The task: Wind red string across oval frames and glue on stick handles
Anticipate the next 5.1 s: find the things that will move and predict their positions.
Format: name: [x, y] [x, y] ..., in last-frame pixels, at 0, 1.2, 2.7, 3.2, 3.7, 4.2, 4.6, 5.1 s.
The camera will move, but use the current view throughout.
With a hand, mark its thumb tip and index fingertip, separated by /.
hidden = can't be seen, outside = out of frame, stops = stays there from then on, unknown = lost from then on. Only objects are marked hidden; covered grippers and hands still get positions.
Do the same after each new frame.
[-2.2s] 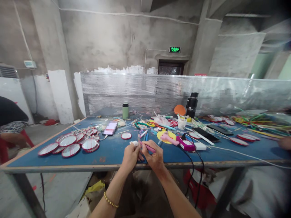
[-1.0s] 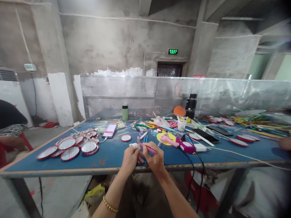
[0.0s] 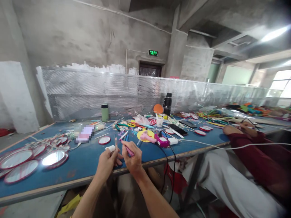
pink craft knife: [129, 150] [130, 145] [132, 147] [133, 143] [131, 145] [131, 147] stops
right hand: [124, 147]/[120, 143] [128, 146]/[124, 141] [127, 145]/[125, 139] [130, 140]/[127, 140] [126, 143]/[124, 146] [125, 145]/[123, 148] stops

